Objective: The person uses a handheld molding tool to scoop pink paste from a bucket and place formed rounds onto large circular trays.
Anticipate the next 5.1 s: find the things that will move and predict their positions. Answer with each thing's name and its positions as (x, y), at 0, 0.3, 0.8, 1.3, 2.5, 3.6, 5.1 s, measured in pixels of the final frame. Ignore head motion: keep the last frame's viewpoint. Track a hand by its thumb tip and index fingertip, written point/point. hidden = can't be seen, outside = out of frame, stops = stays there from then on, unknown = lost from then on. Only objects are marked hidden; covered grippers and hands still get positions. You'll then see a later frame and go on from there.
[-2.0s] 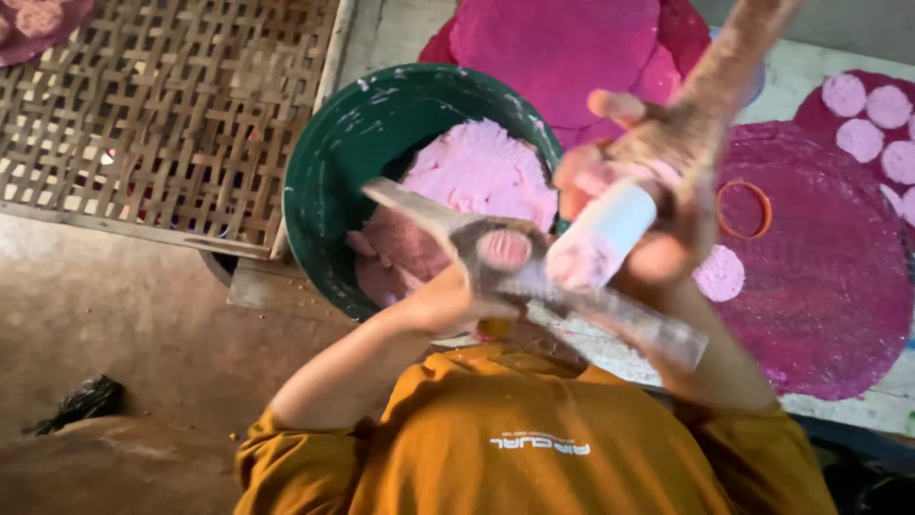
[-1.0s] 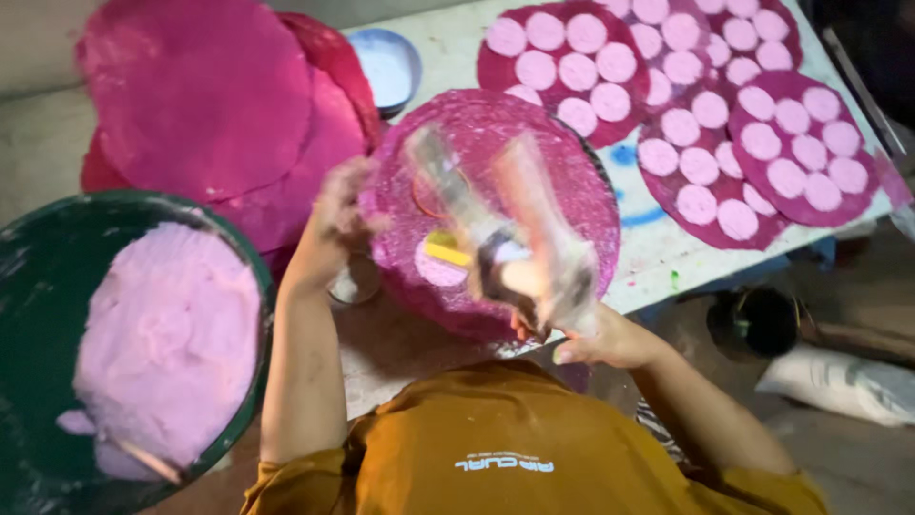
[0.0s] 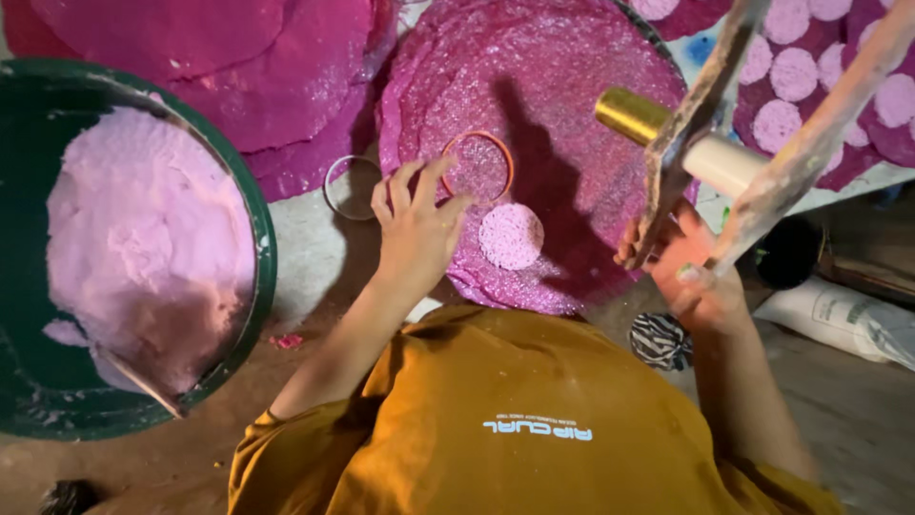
wooden press handle with brass barrel: (669, 150) (525, 181) (496, 194) (474, 197) (473, 165) (660, 161) (601, 48)
wooden press handle with white plunger: (765, 189) (617, 178) (558, 133) (515, 141) (520, 121) (742, 191) (681, 18)
orange ring mold: (476, 167) (460, 190) (460, 190) (460, 190) (460, 190) (480, 194) (482, 116)
left hand: (465, 217)/(472, 197) (442, 144)/(452, 66) (360, 97)/(384, 61) (332, 93)/(364, 76) (327, 34)/(380, 45) (473, 234)/(484, 147) (477, 158)/(478, 147)
right hand: (685, 273)/(650, 202) (665, 244)/(579, 246) (625, 160)/(606, 203) (570, 155)/(584, 227) (568, 151)/(581, 202) (768, 257)/(681, 206) (728, 59)/(633, 118)

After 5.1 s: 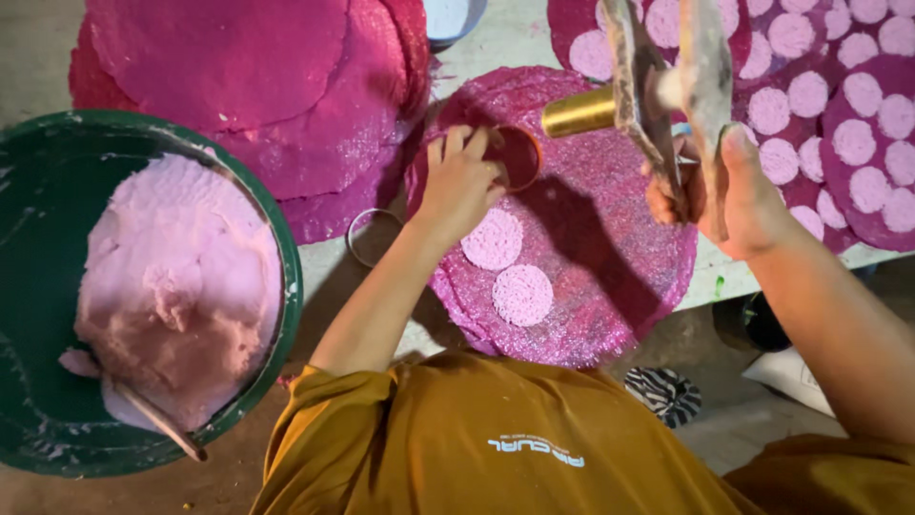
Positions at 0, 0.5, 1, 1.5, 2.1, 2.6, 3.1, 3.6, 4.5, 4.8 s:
wooden press handle with brass barrel: (629, 107) (534, 198) (494, 172) (500, 151) (515, 154) (537, 141) (615, 105) (689, 158) (740, 204) (759, 219)
wooden press handle with white plunger: (703, 89) (582, 166) (525, 137) (536, 122) (545, 122) (570, 110) (656, 102) (728, 163) (777, 210) (800, 221)
orange ring mold: (509, 157) (505, 178) (505, 178) (505, 178) (505, 178) (505, 178) (518, 160) (516, 152) (515, 143) (543, 123)
left hand: (499, 194)/(500, 185) (395, 80)/(478, 52) (363, 63)/(405, 76) (393, 39)/(420, 63) (411, 40)/(434, 64) (429, 43)/(498, 58) (494, 182)/(509, 175) (512, 184)/(512, 185) (532, 183)/(501, 82) (555, 166)/(522, 70)
right hand: (747, 128)/(652, 170) (625, 176)/(609, 233) (564, 158)/(585, 205) (569, 149)/(578, 146) (578, 145)/(578, 147) (603, 141)/(593, 138) (680, 152)/(633, 165) (732, 226)/(668, 231) (767, 268)/(701, 249) (772, 284)/(715, 257)

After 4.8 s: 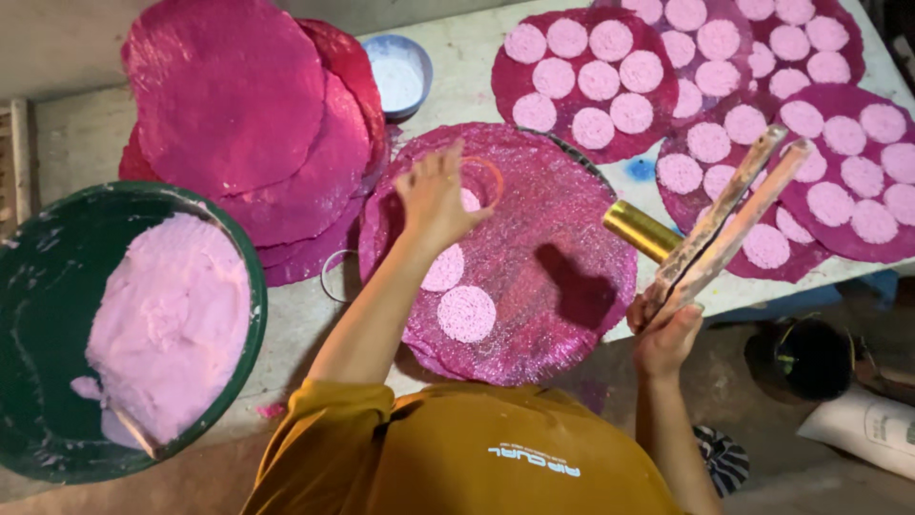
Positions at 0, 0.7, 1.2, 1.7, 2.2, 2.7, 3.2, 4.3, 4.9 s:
wooden press handle with brass barrel: (683, 252) (384, 471) (142, 498) outside outside outside (41, 436) outside (11, 379)
wooden press handle with white plunger: (719, 250) (454, 463) (257, 514) outside outside outside (1, 348) outside outside
orange ring mold: (475, 183) (505, 180) stops
wooden spatula stick: (134, 432) (134, 432) (134, 432) (134, 432) (91, 362) (175, 387) (142, 365) (6, 385) (138, 349)
left hand: (493, 219)/(455, 143) (409, 438)/(421, 421) outside/(185, 490) outside (23, 443)/outside outside (89, 416)/outside (15, 386)/outside (15, 361)/outside
right hand: (702, 312)/(655, 292) (491, 450)/(466, 370) (255, 485)/(270, 439) (108, 403)/(100, 370) (139, 342)/(103, 342) (218, 391)/(174, 387) (203, 354)/(190, 342) (79, 396)/(40, 366) (181, 371)/(144, 345)

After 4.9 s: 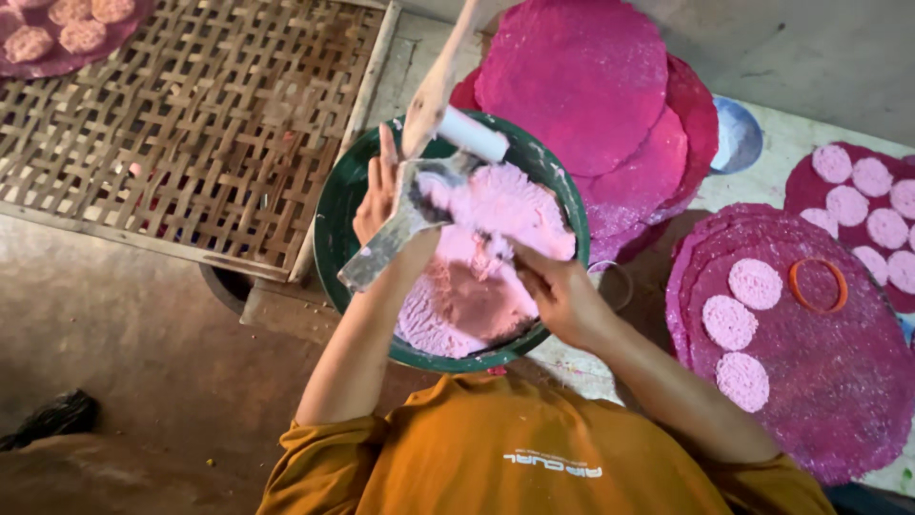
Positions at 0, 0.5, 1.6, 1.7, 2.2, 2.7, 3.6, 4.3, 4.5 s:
wooden press handle with brass barrel: (417, 203) (361, 227) (532, 293) (547, 316) (661, 359) outside (890, 382) (748, 343) (762, 316)
wooden press handle with white plunger: (433, 114) (424, 143) (675, 237) (724, 271) (777, 389) outside outside (825, 355) (826, 307)
orange ring mold: (818, 285) (818, 285) (818, 285) (818, 285) (818, 285) (818, 285) (714, 282) (736, 291) (736, 291)
wooden spatula stick: (493, 236) (537, 151) (499, 141) stops
round tray stacked with magenta mesh mats: (793, 340) (793, 340) (793, 340) (793, 340) (793, 340) (737, 331) (758, 332) stops
left hand: (422, 192)/(408, 165) (389, 272)/(404, 227) (550, 349)/(579, 298) (572, 363)/(586, 294) (715, 426)/(726, 403) (701, 234)/(687, 204) (697, 268)/(703, 248) (753, 205)/(820, 219) (743, 199)/(768, 198)
right hand: (527, 273)/(514, 237) (588, 176)/(567, 147) (729, 230)/(638, 182) (754, 276)/(706, 201) (776, 429)/(815, 371) outside/(868, 468) (856, 469)/(846, 419) (841, 395)/(753, 407) (856, 343)/(786, 378)

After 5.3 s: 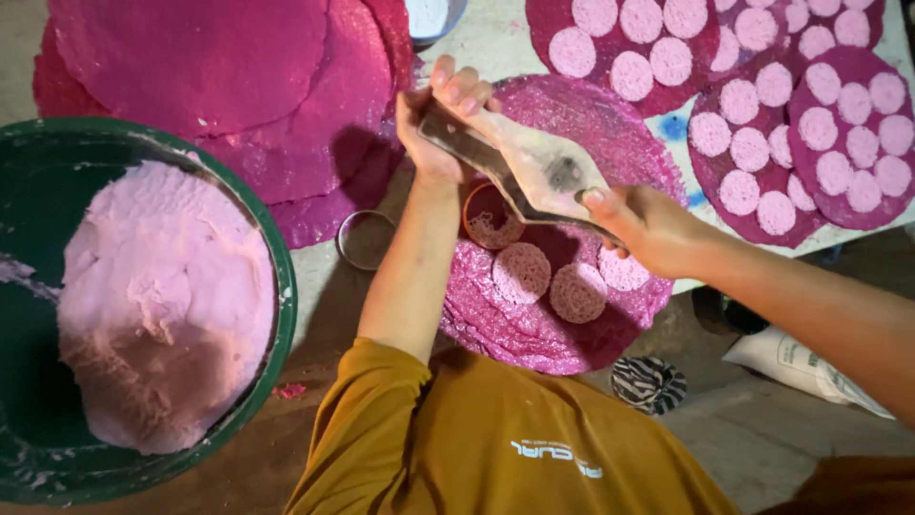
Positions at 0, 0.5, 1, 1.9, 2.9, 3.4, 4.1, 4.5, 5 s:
wooden press handle with brass barrel: (515, 200) (507, 206) (520, 175) (641, 181) (735, 237) (696, 236) (538, 221) (493, 189) (507, 171)
wooden press handle with white plunger: (555, 172) (546, 173) (559, 152) (698, 201) (790, 266) (735, 234) (589, 194) (529, 157) (542, 145)
orange ring mold: (493, 216) (493, 216) (493, 216) (513, 207) stops
round tray stacked with magenta mesh mats: (550, 226) (550, 226) (550, 226) (550, 226) (555, 203) (575, 201) stops
left hand: (414, 86)/(435, 89) (394, 84)/(427, 89) (421, 47)/(455, 51) (477, 221)/(486, 192) (479, 105)/(462, 56) (464, 224)/(469, 186) (413, 72)/(507, 70) (341, 71)/(401, 92) (376, 58)/(424, 82)
right hand: (590, 194)/(604, 240) (583, 192)/(598, 249) (599, 180)/(603, 225) (708, 262)/(638, 215) (772, 313)/(679, 281) (711, 272)/(645, 299) (629, 202)/(601, 253) (570, 169)/(581, 213) (579, 163)/(578, 162)

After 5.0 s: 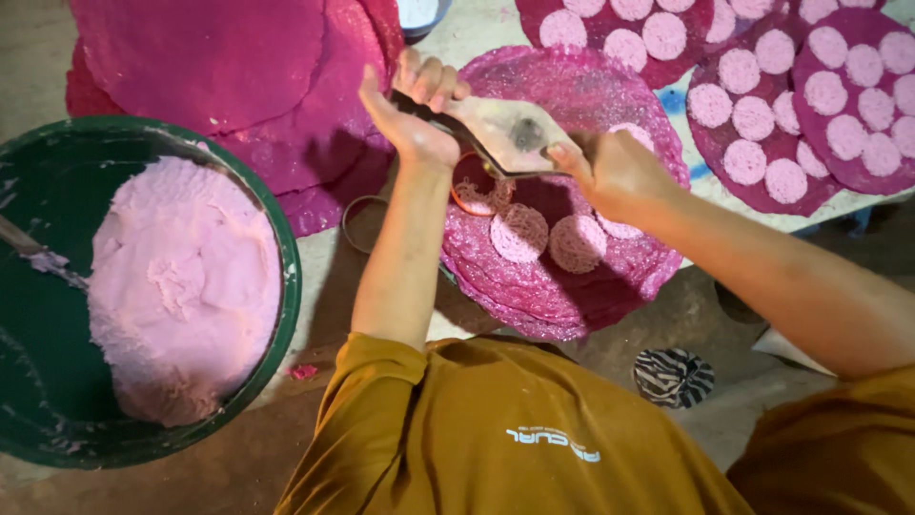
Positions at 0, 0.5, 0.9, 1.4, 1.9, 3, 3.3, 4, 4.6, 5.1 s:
wooden press handle with brass barrel: (489, 160) (502, 160) (509, 149) (545, 131) (656, 183) (720, 223) (712, 217) (700, 214) (694, 217) (613, 252)
wooden press handle with white plunger: (519, 134) (531, 133) (536, 122) (581, 119) (690, 186) (752, 230) (744, 224) (731, 218) (725, 213) (649, 256)
orange ring mold: (482, 185) (482, 185) (482, 185) (501, 179) (510, 178) (499, 177) (498, 179) (498, 189) (569, 128) (569, 128)
left hand: (364, 66)/(407, 84) (377, 65)/(418, 86) (397, 34)/(436, 55) (476, 179)/(463, 146) (476, 220)/(495, 176) (506, 144)/(512, 150) (486, 174)/(484, 167) (488, 225)/(482, 134) (664, 245)/(698, 147) (639, 325)/(635, 283)
right hand: (553, 148)/(559, 151) (558, 148)/(571, 171) (571, 136)/(577, 154) (616, 148)/(609, 188) (703, 235)/(640, 242) (753, 278)/(691, 265) (746, 272)/(685, 265) (738, 267)/(679, 263) (720, 255)/(677, 291) (682, 299)/(654, 300)

